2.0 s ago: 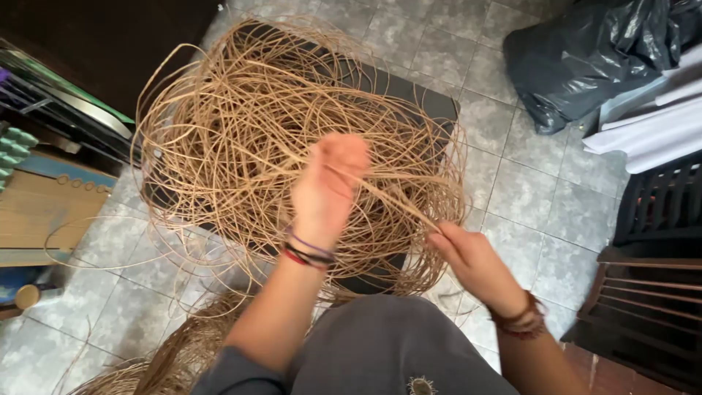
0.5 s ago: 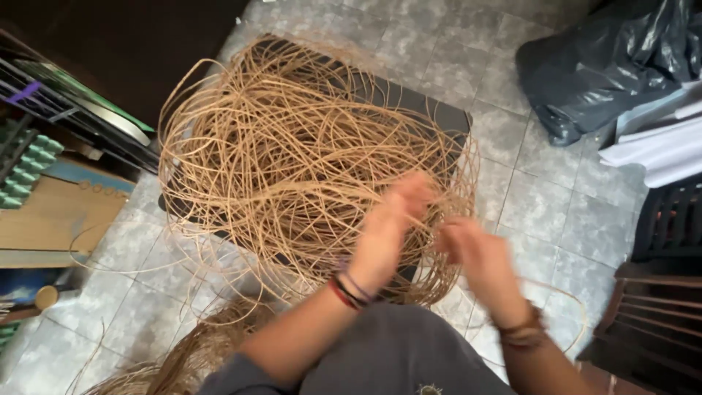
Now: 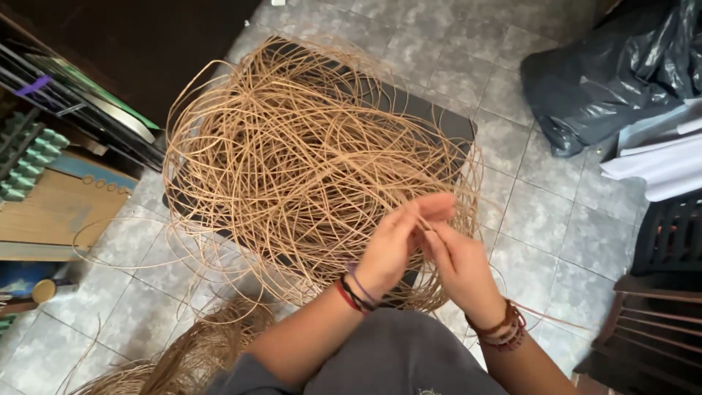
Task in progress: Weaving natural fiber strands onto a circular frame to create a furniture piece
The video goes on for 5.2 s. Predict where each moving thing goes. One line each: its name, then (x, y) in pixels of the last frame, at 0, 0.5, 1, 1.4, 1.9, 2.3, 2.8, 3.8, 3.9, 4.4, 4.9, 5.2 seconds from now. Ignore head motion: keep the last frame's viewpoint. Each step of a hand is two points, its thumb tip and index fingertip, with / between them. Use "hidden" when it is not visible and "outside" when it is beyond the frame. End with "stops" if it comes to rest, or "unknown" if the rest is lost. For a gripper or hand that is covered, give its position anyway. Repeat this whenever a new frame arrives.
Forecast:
long tan fiber strand: (422, 224) (424, 241) (425, 318) outside outside outside outside outside outside outside outside outside
left hand: (416, 204)/(447, 200) (401, 223)/(431, 204) (386, 317)/(412, 295) outside outside outside outside outside outside outside outside outside
right hand: (428, 235)/(418, 239) (441, 257)/(442, 283) (457, 315)/(443, 316) outside/(468, 394) outside outside outside outside outside outside outside outside

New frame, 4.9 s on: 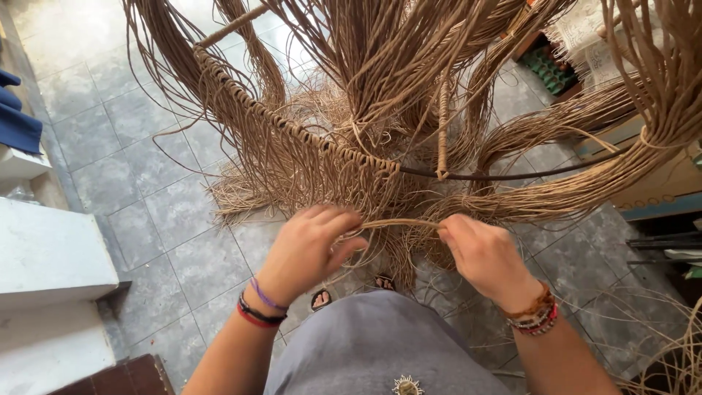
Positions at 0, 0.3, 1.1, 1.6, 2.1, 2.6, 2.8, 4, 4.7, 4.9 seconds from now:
long tan fiber strand: (401, 223) (423, 181) (424, 208) (434, 193) (428, 201) (430, 199) (426, 209) (427, 205) (419, 206) (417, 205)
left hand: (365, 241)/(361, 223) (416, 235)/(423, 209) (424, 250)/(421, 249) (428, 174)/(430, 167) (425, 227)/(427, 211) (432, 213)/(427, 213) (420, 241)/(414, 247) (440, 227)/(432, 252) (435, 257)/(431, 268) (429, 232)/(434, 234)
right hand: (441, 234)/(441, 234) (441, 177)/(430, 161) (430, 228)/(414, 207) (435, 206)/(437, 192) (432, 206)/(428, 215) (430, 206)/(431, 204) (429, 207)/(435, 204) (429, 204)/(429, 198) (422, 204)/(424, 203) (427, 202)/(425, 201)

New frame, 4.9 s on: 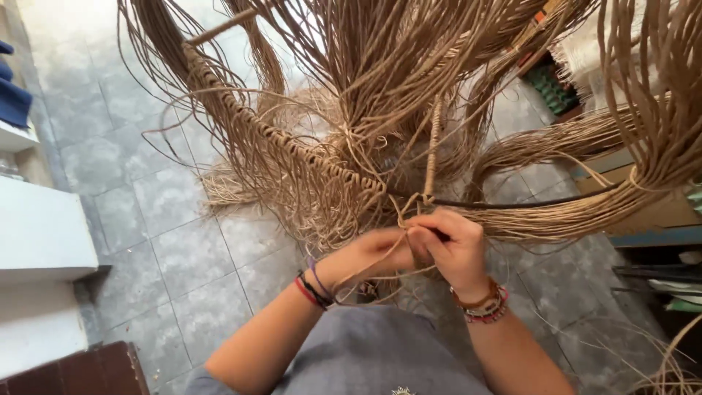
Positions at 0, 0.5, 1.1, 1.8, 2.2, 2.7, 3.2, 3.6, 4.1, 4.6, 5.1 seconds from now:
long tan fiber strand: (401, 226) (398, 231) (394, 228) (387, 230) (385, 224) (393, 213) (388, 222) (384, 215) (388, 216) (384, 222) hidden
left hand: (412, 255)/(417, 257) (387, 323)/(372, 324) (381, 303)/(370, 306) (380, 279)/(366, 276) (368, 261)/(369, 235) (366, 156)/(383, 176) (350, 122)/(354, 153) (358, 260)/(372, 276) (371, 262)/(363, 281) (375, 297)/(387, 280) outside
right hand: (412, 225)/(410, 224) (408, 231)/(402, 225) (403, 223)/(400, 221) (395, 224)/(392, 219) (393, 222)/(387, 221) (406, 223)/(398, 219) (401, 230)/(384, 231) (384, 255)/(383, 264) (394, 215)/(401, 206) (393, 226)/(392, 197) outside

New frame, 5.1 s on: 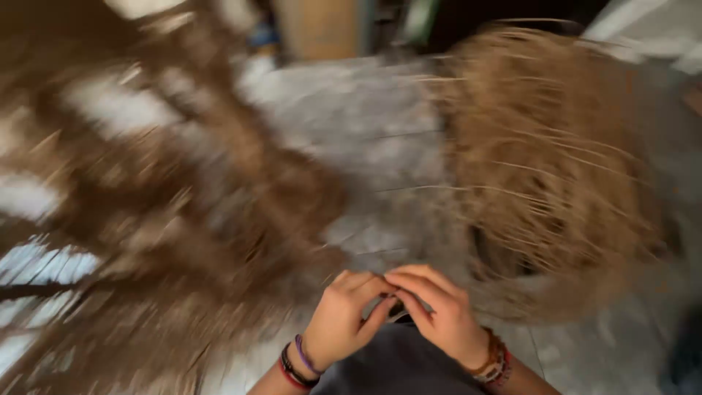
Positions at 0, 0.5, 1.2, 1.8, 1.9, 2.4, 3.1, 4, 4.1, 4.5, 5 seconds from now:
long tan fiber strand: hidden hidden hidden (592, 236) (560, 251) (589, 180) (617, 236) (593, 300) (582, 299) (572, 302) (579, 282)
left hand: (394, 298)/(395, 296) (555, 244)/(551, 249) (549, 197)/(531, 220) (607, 200)/(612, 227) (620, 207)/(630, 229) (605, 99)/(619, 113) (565, 201)/(592, 202) (509, 289)/(493, 294) (513, 292)/(513, 291) (598, 278)/(621, 265) (568, 265)/(574, 267)
right hand: (400, 291)/(389, 275) (548, 245)/(539, 240) (561, 240)/(548, 239) (597, 236)/(579, 240) (596, 234)/(583, 238) (585, 252)/(579, 254) (698, 289)/(666, 295) outside/(700, 294) outside/(673, 322) (551, 309)/(535, 295) (613, 293)/(591, 306)

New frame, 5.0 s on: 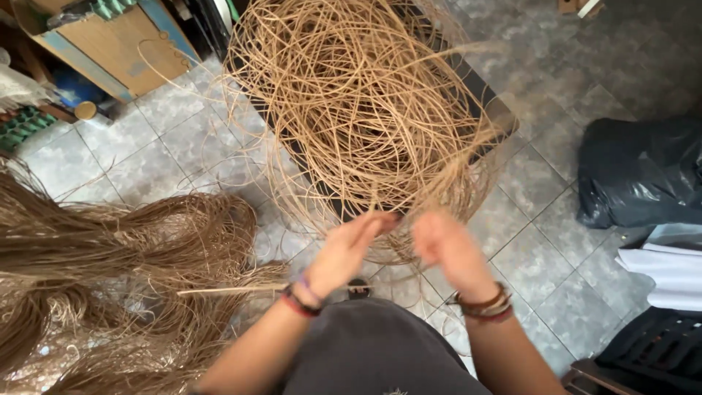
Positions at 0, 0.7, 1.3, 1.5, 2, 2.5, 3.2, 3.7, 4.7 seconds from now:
long tan fiber strand: (404, 228) (463, 216) (477, 194) (494, 188) (503, 181) (501, 190) (481, 177) (482, 179) (434, 220)
left hand: (383, 222)/(396, 216) (447, 218)/(464, 208) (472, 133)/(487, 151) (474, 108)/(490, 130) (457, 121)/(474, 129) (465, 120)/(475, 130) (473, 130)/(484, 146) (455, 109)/(475, 123) (435, 89)/(453, 96)
right hand: (436, 223)/(424, 243) (455, 218)/(444, 247) (474, 235)/(472, 248) (488, 239)/(488, 242) (536, 218)/(525, 220) (526, 237)/(516, 240) (480, 205)/(477, 200) (488, 213)/(481, 215) (499, 237)/(484, 244)

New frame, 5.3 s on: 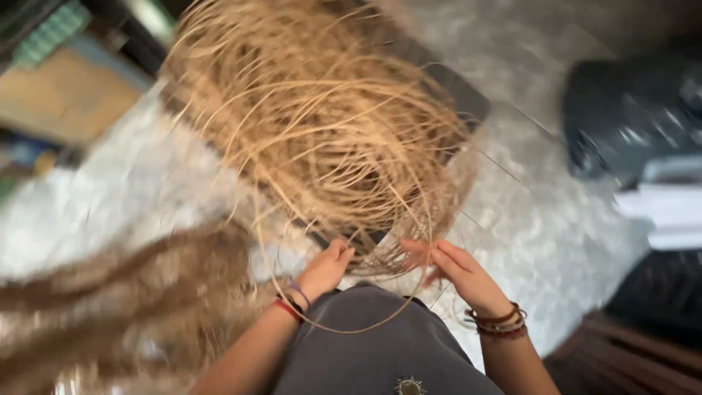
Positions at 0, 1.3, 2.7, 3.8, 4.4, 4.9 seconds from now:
long tan fiber strand: (367, 327) outside outside outside outside outside
left hand: (353, 251)/(347, 255) outside outside outside outside outside
right hand: (427, 248)/(416, 256) outside outside outside outside outside

